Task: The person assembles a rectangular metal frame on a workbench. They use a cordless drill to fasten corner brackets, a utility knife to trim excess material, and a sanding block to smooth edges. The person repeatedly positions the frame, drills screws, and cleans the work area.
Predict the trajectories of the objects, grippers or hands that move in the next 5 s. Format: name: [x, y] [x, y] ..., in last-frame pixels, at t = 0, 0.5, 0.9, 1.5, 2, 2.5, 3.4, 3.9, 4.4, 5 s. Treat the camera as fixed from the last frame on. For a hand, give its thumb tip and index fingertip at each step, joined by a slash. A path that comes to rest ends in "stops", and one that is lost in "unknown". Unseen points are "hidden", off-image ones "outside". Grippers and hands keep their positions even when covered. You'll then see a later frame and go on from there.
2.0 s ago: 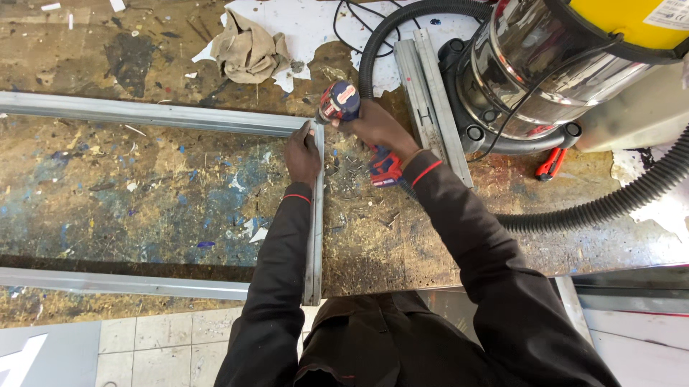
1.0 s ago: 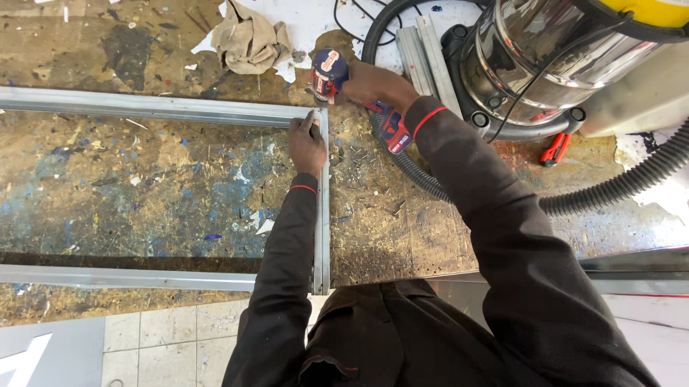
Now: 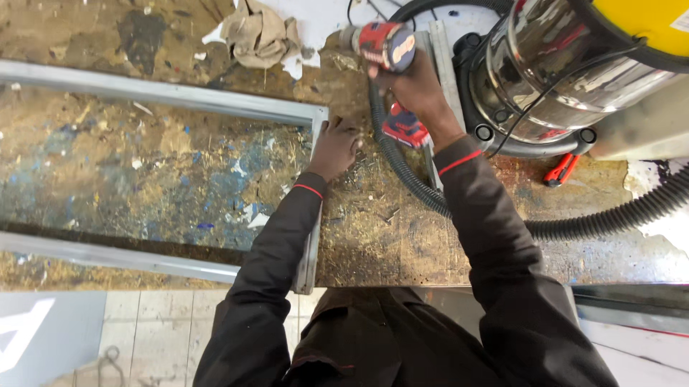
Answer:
red and blue cordless drill: [388, 59] [342, 45] [340, 50] [342, 87] stops
rectangular metal frame: [313, 204] [313, 192] [313, 192] [317, 192] [309, 189] [308, 173] [311, 157] stops
left hand: [362, 141]/[363, 143] [294, 184]/[297, 160] [273, 214]/[265, 200] [325, 242]/[307, 216] [322, 237]/[304, 212] [320, 220]/[298, 192] [322, 198]/[290, 172] [286, 243]/[289, 232] [365, 245]/[352, 217] [363, 180]/[354, 161]
right hand: [366, 76]/[365, 63] [333, 55]/[323, 21] [319, 56]/[356, 23] [331, 204]/[326, 187] [290, 221]/[280, 198] [319, 200]/[315, 185] [354, 162]/[349, 144] [318, 243]/[320, 230] [357, 209]/[356, 205] [385, 198]/[382, 187]

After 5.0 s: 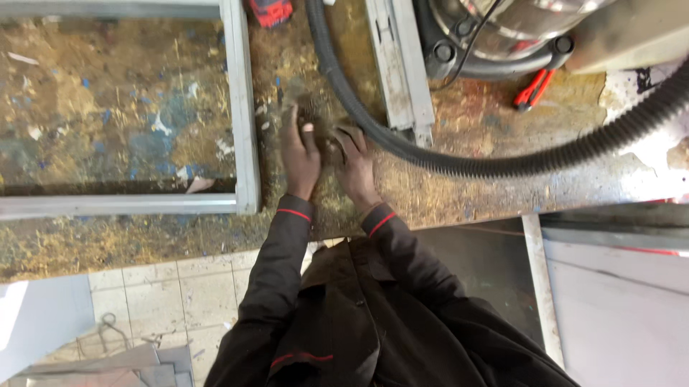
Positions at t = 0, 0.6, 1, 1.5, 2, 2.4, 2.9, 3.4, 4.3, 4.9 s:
bunch of small dark screws: [321, 113] [317, 114] [313, 118] [317, 120] [322, 125] [316, 123] [318, 129] [330, 141] [353, 163] [357, 173]
left hand: [308, 127]/[295, 105] [313, 147]/[307, 116] [307, 143]/[299, 111] [308, 149]/[305, 114] [320, 161]/[306, 113] [320, 141]/[310, 110] [324, 145]/[316, 127] [351, 152]/[355, 135] [322, 161]/[327, 145] [337, 154]/[338, 151]
right hand: [334, 145]/[330, 132] [326, 146]/[326, 140] [317, 138]/[321, 141] [332, 144]/[311, 124] [333, 151]/[327, 116] [327, 130]/[310, 103] [323, 139]/[319, 114] [357, 119]/[339, 115] [350, 153]/[346, 149] [361, 162]/[348, 160]

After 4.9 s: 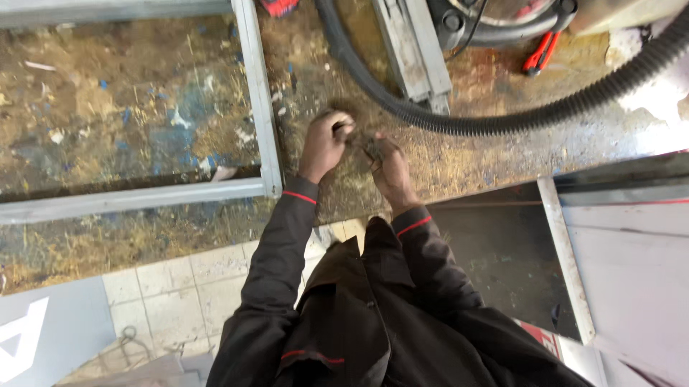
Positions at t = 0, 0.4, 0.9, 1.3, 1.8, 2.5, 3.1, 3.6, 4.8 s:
bunch of small dark screws: [372, 151] [378, 137] [382, 149] [382, 146] [383, 139] [379, 142] [374, 150] [362, 135] [391, 150]
left hand: [355, 128]/[355, 125] [352, 149]/[336, 121] [348, 145]/[346, 132] [337, 136]/[338, 134] [372, 105]/[356, 92] [349, 122]/[349, 113] [338, 122]/[334, 113] [335, 120]/[331, 103] [336, 134]/[334, 131]
right hand: [378, 135]/[365, 135] [384, 120]/[373, 119] [379, 141]/[369, 141] [380, 135]/[366, 141] [381, 121]/[367, 130] [378, 130]/[364, 133] [374, 137]/[360, 135] [363, 122]/[347, 125] [395, 135]/[384, 136]

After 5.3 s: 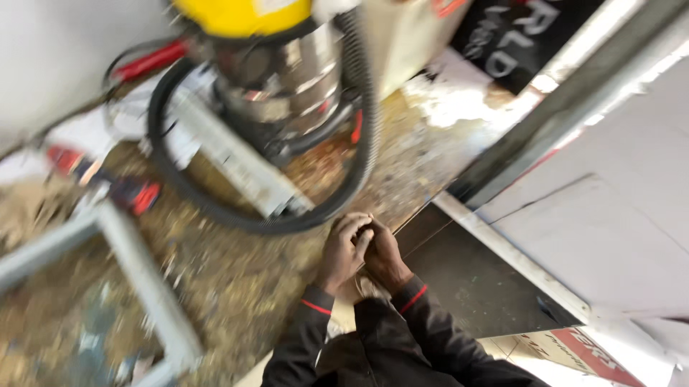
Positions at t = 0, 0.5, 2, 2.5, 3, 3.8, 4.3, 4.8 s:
rectangular metal frame: [149, 282] [149, 282] [149, 282] [149, 282] [149, 282] [149, 282] [137, 296] [153, 285]
red utility knife: [356, 126] [356, 126] [403, 86] outside outside hidden hidden hidden
left hand: [370, 234]/[371, 227] [415, 124]/[403, 104] [396, 126]/[380, 96] [359, 168]/[350, 157] [327, 234]/[325, 230] outside outside/[132, 373] [187, 386]/[176, 372]
right hand: [363, 219]/[355, 223] [405, 115]/[405, 113] [390, 95]/[391, 86] outside [395, 22]/[390, 13] [176, 343]/[165, 337] [98, 298]/[107, 249] [103, 286]/[129, 278]

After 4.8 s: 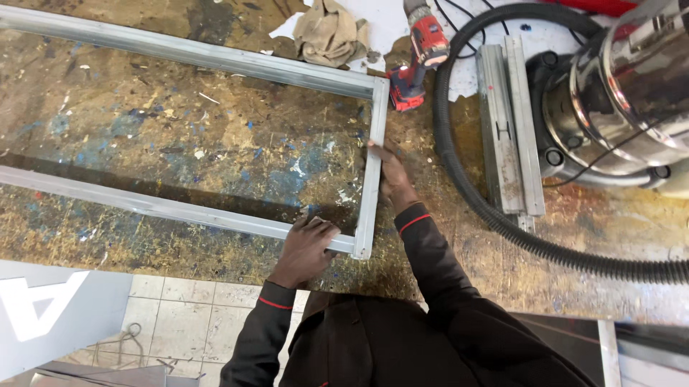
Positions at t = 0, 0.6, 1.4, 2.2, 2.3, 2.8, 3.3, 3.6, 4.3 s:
rectangular metal frame: [372, 167] [391, 96] [411, 122] [371, 188] [370, 194] [364, 185] [366, 175] [371, 151] [346, 168]
left hand: [337, 255]/[338, 239] [355, 210]/[353, 187] [238, 172]/[226, 132] [269, 279]/[259, 234] [278, 283]/[263, 245] [292, 263]/[276, 245] [258, 260]/[251, 263] [276, 226]/[251, 248] [247, 233]/[205, 228]
right hand: [363, 141]/[363, 145] [359, 100]/[373, 69] [358, 176]/[371, 139] [351, 211]/[356, 182] [355, 211]/[356, 189] [375, 194]/[377, 168] [351, 198]/[351, 193] [363, 174]/[363, 167] [385, 178]/[406, 162]

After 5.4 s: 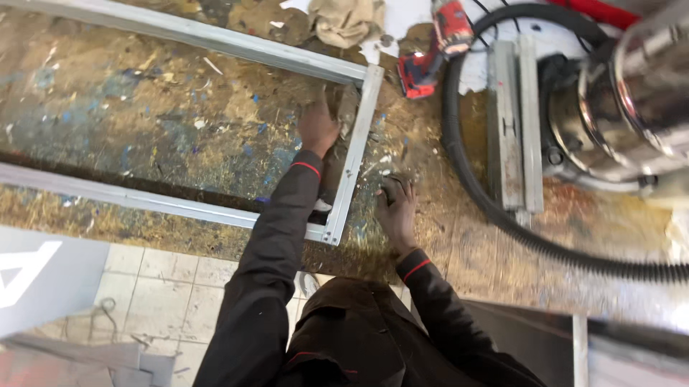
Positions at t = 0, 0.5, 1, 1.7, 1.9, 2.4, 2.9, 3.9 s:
red and blue cordless drill: [441, 48] [442, 38] [415, 135] [377, 243] [373, 245] [360, 219] [362, 221] [433, 237]
left hand: [336, 119]/[324, 80] [326, 179]/[325, 177] [336, 254]/[320, 226] [340, 241]/[326, 217] [337, 241]/[326, 217] [340, 243]/[326, 220] [336, 242]/[330, 216] [338, 192]/[338, 188]
right hand: [380, 187]/[383, 177] [423, 28]/[456, 13] [399, 149]/[400, 132] [355, 268]/[370, 249] [350, 272]/[368, 255] [351, 247]/[369, 231] [352, 261]/[371, 240] [398, 257]/[408, 226]

